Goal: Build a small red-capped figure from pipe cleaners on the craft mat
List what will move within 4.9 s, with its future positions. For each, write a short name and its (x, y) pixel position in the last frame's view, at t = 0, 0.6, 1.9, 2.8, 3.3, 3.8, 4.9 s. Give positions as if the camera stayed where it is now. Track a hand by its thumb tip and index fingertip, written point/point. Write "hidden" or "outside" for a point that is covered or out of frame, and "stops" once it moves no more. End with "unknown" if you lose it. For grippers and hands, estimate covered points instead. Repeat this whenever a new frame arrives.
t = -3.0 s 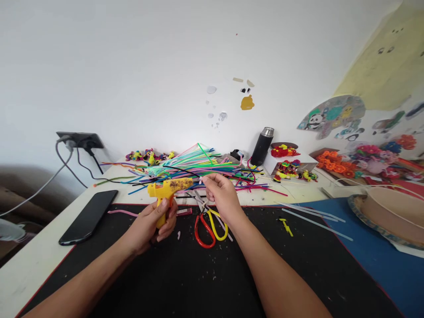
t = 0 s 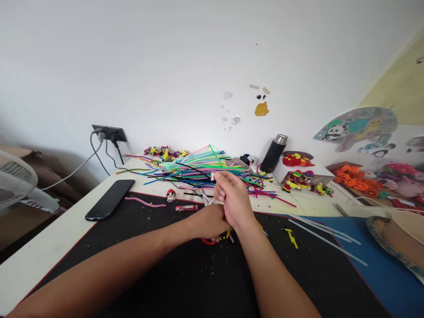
yellow hot glue gun: (233, 223) (243, 218) stops
small pale pink pipe cleaner piece: (213, 177) (206, 180) (196, 187) (193, 190) (190, 193) stops
left hand: (238, 226)/(235, 228) (171, 195)/(165, 193) (175, 199)/(175, 191) (181, 200)/(183, 185) (182, 202)/(185, 187) stops
right hand: (215, 173)/(216, 179) (207, 177)/(210, 182) (198, 184)/(199, 189) (194, 185)/(196, 191) (189, 189)/(192, 195) stops

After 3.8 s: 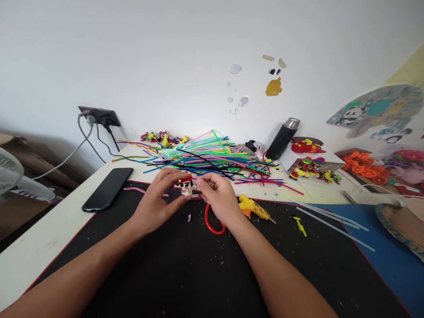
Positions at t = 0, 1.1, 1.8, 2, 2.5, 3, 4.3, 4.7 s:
red-capped pipe cleaner figure: (187, 185) (187, 186) (187, 186) (187, 186) (188, 186) (187, 186) (175, 183) (174, 184)
left hand: (190, 193)/(192, 176) (190, 193)/(193, 177) (190, 193)/(193, 177) (190, 194)/(193, 177) (190, 194)/(192, 177) (189, 193)/(191, 176) (183, 187)/(186, 172) (183, 188)/(186, 172)
right hand: (196, 179)/(197, 186) (195, 180)/(197, 186) (195, 182)/(197, 187) (195, 182)/(197, 187) (195, 182)/(197, 187) (196, 178)/(197, 184) (185, 189)/(187, 189) (183, 190)/(185, 191)

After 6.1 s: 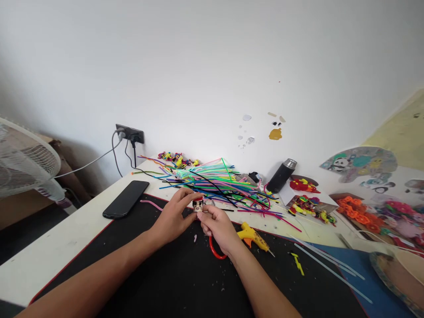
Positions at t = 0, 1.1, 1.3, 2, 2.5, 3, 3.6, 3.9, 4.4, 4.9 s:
yellow hot glue gun: (253, 236) (253, 236) (253, 236) (253, 236) (253, 236) (253, 236) (253, 236) (247, 231) stops
red-capped pipe cleaner figure: (198, 205) (215, 191) (219, 190) (213, 191) (193, 225) (187, 235) stops
left hand: (195, 209)/(205, 196) (195, 205)/(199, 198) (197, 219)/(196, 222) (195, 236)/(196, 238) (187, 200)/(183, 201) (186, 201)/(184, 200) (186, 204)/(183, 202) (187, 206)/(184, 204) (188, 207)/(185, 205) (191, 211)/(187, 209)
right hand: (197, 212)/(198, 215) (215, 198)/(213, 202) (218, 197)/(218, 201) (212, 199)/(212, 203) (190, 234)/(196, 241) (183, 243)/(190, 252) (194, 253)/(197, 263) (232, 239)/(234, 240) (218, 245)/(231, 235) (236, 228)/(235, 235)

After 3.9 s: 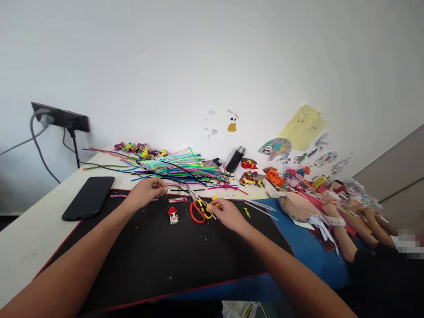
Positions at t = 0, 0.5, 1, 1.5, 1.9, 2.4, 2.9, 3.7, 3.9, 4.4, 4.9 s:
yellow hot glue gun: (216, 201) (216, 201) (215, 201) (216, 201) (208, 191) (201, 190) (206, 191) (200, 189) (198, 180) (204, 182) (206, 183)
left hand: (171, 189)/(165, 189) (172, 190)/(166, 190) (177, 192)/(170, 192) (184, 198)/(177, 198) (196, 199)/(188, 200) (207, 198)/(201, 198) (209, 189)/(202, 191) (205, 190)/(196, 191) (203, 182)/(194, 184) (210, 185)/(203, 185) (198, 175)/(191, 177)
right hand: (209, 206)/(209, 208) (198, 214)/(206, 206) (211, 198)/(210, 205) (207, 210)/(208, 209) (198, 214)/(197, 208) (197, 215)/(188, 207) (194, 212)/(188, 203) (191, 209)/(187, 209) (193, 205)/(186, 197) (207, 189)/(199, 185) (206, 185)/(201, 182)

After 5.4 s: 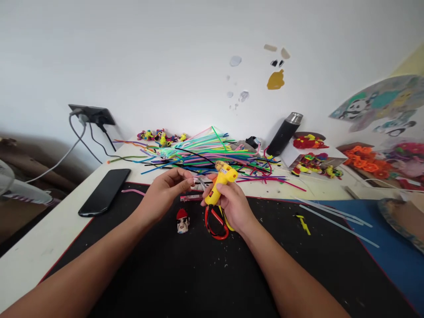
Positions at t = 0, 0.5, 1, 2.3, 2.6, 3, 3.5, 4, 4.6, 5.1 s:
yellow hot glue gun: (224, 176) (221, 179) (219, 180) (220, 180) (219, 181) (217, 185) stops
small pale pink pipe cleaner piece: (195, 180) (199, 187) (202, 190) (194, 183) (184, 178) stops
left hand: (196, 180)/(191, 180) (202, 189)/(195, 189) (206, 196)/(199, 194) (195, 182)/(191, 188) (186, 174)/(183, 181) stops
right hand: (215, 184)/(210, 179) (207, 187)/(207, 192) (205, 190)/(205, 193) (207, 186)/(203, 193) (214, 183)/(203, 198) (211, 187)/(206, 208) (211, 187)/(209, 209) stops

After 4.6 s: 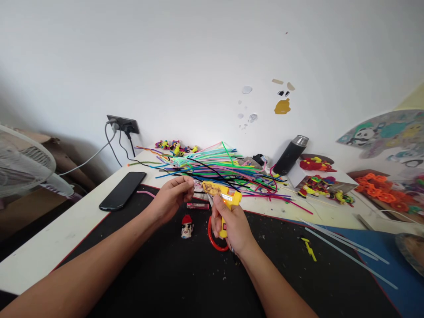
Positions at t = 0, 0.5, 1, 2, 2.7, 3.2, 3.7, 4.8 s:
yellow hot glue gun: (223, 194) (222, 195) (221, 195) (224, 193) (263, 223) (244, 221) stops
small pale pink pipe cleaner piece: (195, 184) (195, 183) (194, 182) (181, 170) (184, 177) (182, 177) (184, 180) (179, 211)
left hand: (196, 181)/(192, 187) (195, 180)/(191, 186) (194, 179)/(191, 184) (182, 170)/(177, 175) (186, 176)/(182, 181) (184, 176)/(182, 181) (187, 179)/(184, 182) (184, 212)/(179, 212)
right hand: (215, 194)/(214, 217) (214, 195)/(214, 218) (213, 196)/(213, 219) (217, 194)/(211, 208) (256, 230)/(264, 226) (199, 228)/(201, 230) (194, 224)/(197, 222) (186, 240)/(193, 222)

